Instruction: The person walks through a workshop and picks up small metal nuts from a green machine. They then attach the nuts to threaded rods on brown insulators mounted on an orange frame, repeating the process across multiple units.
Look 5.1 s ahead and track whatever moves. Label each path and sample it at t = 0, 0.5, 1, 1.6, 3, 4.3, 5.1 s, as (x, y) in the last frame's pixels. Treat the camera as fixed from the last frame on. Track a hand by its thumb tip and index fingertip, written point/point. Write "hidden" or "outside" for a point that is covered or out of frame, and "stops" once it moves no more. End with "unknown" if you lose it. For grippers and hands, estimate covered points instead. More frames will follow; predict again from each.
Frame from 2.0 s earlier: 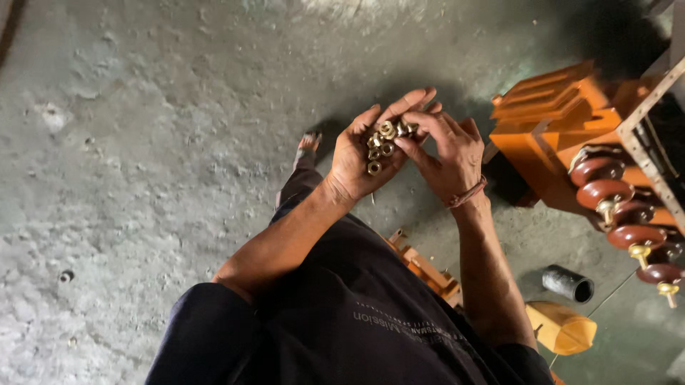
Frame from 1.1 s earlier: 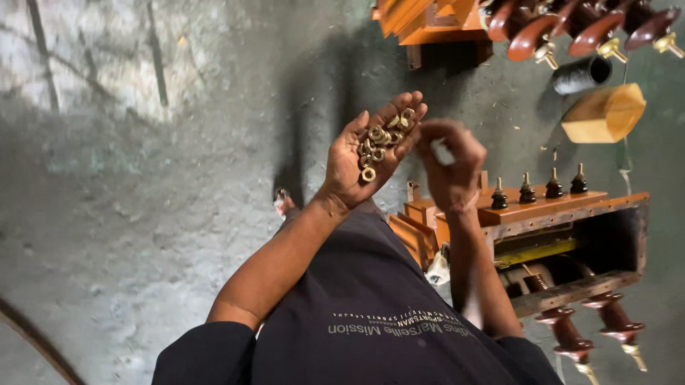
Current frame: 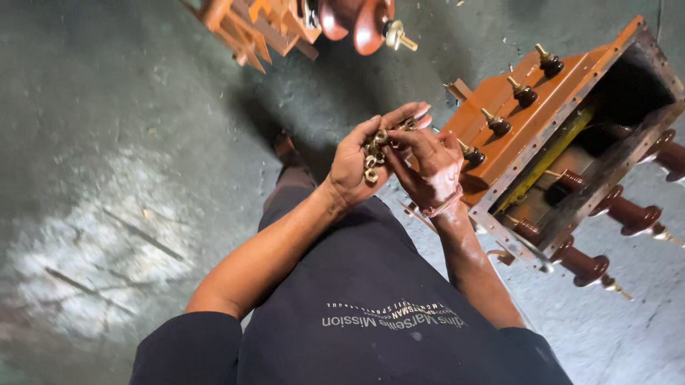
handful of brass nuts: (377, 153) (367, 145) (351, 159) (312, 138) (305, 131) (309, 128) (315, 127)
brass hex nut: hidden (380, 129) (384, 135) (377, 110) (366, 118) (363, 105) (366, 108)
left hand: (376, 115)/(417, 105) (370, 108)/(411, 105) (371, 136)/(376, 148) (322, 116)/(332, 129) (308, 109)/(319, 122) (310, 103)/(324, 116) (318, 105)/(330, 115)
right hand: (385, 151)/(392, 134) (378, 145)/(392, 128) (380, 148)/(392, 134) (372, 116)/(380, 109) (359, 139)/(374, 116) (358, 120)/(380, 102) (367, 98)/(393, 75)

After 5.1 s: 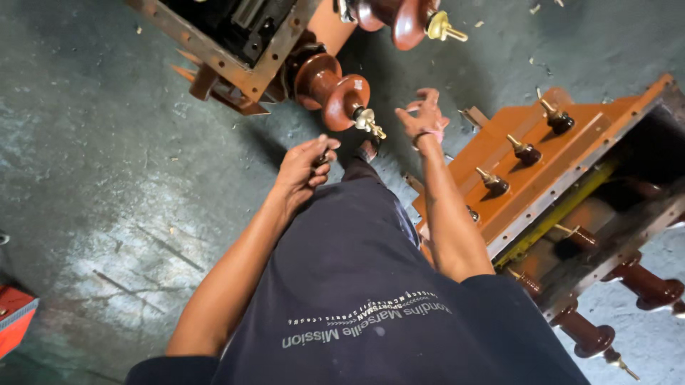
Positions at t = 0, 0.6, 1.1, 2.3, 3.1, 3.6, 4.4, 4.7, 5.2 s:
handful of brass nuts: (320, 159) hidden hidden hidden hidden (365, 125) (397, 121) (406, 114) (420, 111)
brass hex nut: (378, 132) (366, 132) (367, 134) (383, 133) (392, 135) (371, 127) stops
left hand: (323, 139)/(335, 147) (350, 123)/(357, 115) (346, 119)/(345, 118) (374, 128)/(374, 127) (384, 131)/(383, 129) (361, 94)/(384, 103) (384, 74)/(436, 84) (386, 66)/(444, 71) (396, 64)/(457, 65)
right hand: (379, 122)/(409, 95) (375, 127)/(398, 101) (368, 125)/(389, 101) (401, 131)/(425, 111) (391, 165)/(410, 139) (423, 135)/(439, 129) (414, 122)/(426, 102) (416, 129)/(431, 111) (434, 118)/(445, 105)

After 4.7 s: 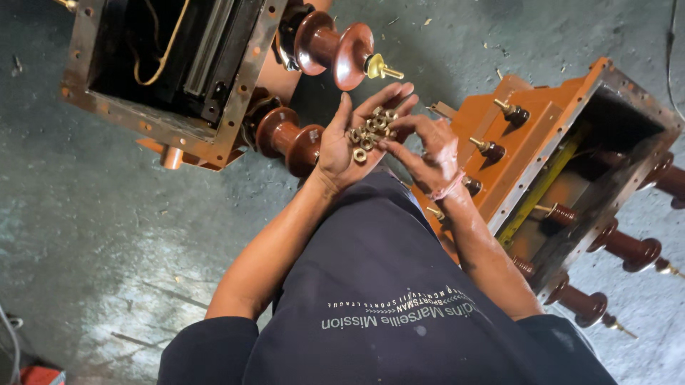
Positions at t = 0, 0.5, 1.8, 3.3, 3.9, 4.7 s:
handful of brass nuts: (371, 132) (384, 126) (390, 131) (397, 137) (394, 135) (394, 131)
left hand: (342, 92)/(398, 85) (351, 87)/(409, 77) (359, 91)/(418, 90) (382, 97)/(428, 89) (376, 104)/(416, 96) (363, 90)/(421, 84)
right hand: (383, 144)/(393, 125) (398, 131)/(406, 117) (410, 128)/(410, 110) (419, 124)/(429, 103) (411, 129)/(421, 119) (400, 151)/(404, 127)

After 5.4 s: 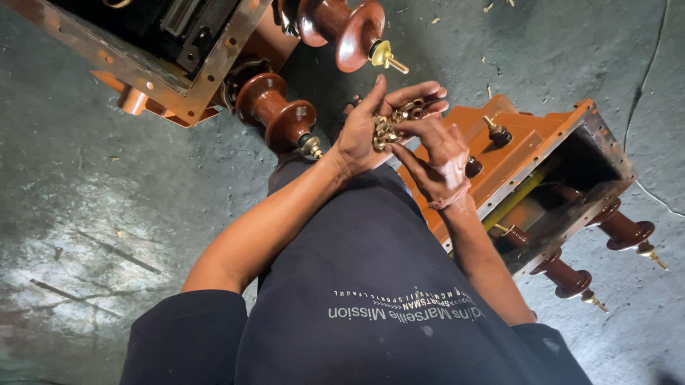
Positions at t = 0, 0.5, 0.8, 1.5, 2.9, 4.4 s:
handful of brass nuts: (392, 125) (396, 116) (392, 114) hidden (313, 141) (321, 127)
brass hex nut: hidden hidden (398, 128) (377, 132) (368, 87) (376, 86)
left hand: (378, 74)/(435, 85) (381, 74)/(433, 84) (380, 76)/(422, 85) (372, 127)/(373, 130) (317, 108)/(332, 120) (300, 94)/(336, 104)
right hand: (388, 148)/(397, 127) (385, 145)/(388, 131) (403, 136)/(402, 129) (376, 139)/(382, 121) (377, 78)/(377, 100) (380, 128)/(384, 101)

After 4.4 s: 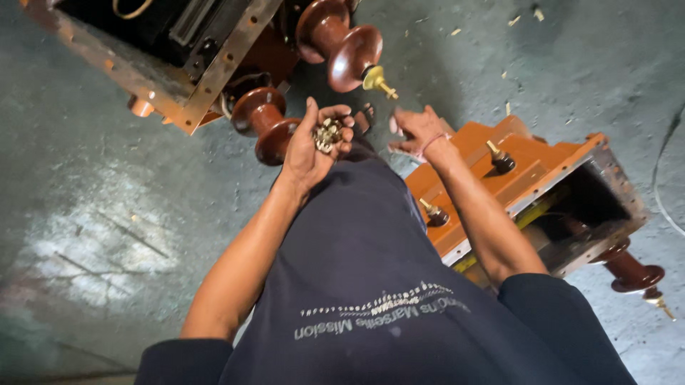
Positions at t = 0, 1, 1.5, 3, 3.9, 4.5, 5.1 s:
handful of brass nuts: (327, 134) (336, 127) (356, 112) (363, 92) (384, 105) (389, 99) (393, 84)
brass hex nut: (392, 93) (395, 93) hidden (422, 52) hidden hidden hidden
left hand: (308, 100)/(345, 112) (304, 95)/(355, 96) (307, 80)/(380, 70) (294, 79)/(368, 31) (324, 73)/(404, 34) (329, 65)/(410, 24) (329, 58)/(413, 12)
right hand: (391, 136)/(398, 109) (408, 79)/(429, 56) (406, 77)/(427, 53) (453, 31)/(462, 23) (406, 88)/(400, 63) (401, 114)/(393, 93) (404, 107)/(400, 90)

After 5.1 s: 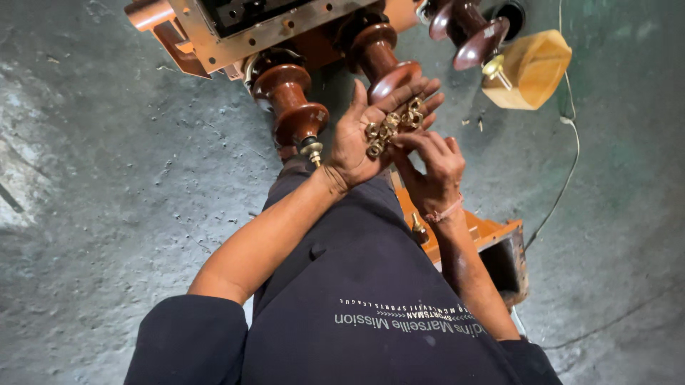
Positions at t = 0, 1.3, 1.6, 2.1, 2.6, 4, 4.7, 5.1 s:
handful of brass nuts: (392, 126) (397, 106) (402, 110) (409, 120) (409, 120) (356, 123) (357, 125) (346, 123)
brass hex nut: hidden hidden hidden hidden (434, 102) (412, 113) (398, 118) (393, 115)
left hand: (352, 80)/(426, 80) (356, 63)/(420, 53) (364, 66)/(432, 59) (378, 70)/(444, 69) (381, 72)/(445, 77) (322, 76)/(378, 87) (323, 80)/(379, 90) (311, 78)/(366, 88)
right hand: (392, 149)/(397, 133) (426, 85)/(431, 74) (425, 104)/(434, 92) (412, 132)/(417, 109) (427, 114)/(444, 96) (406, 112)/(416, 109) (408, 106)/(394, 122) (404, 109)/(384, 117)

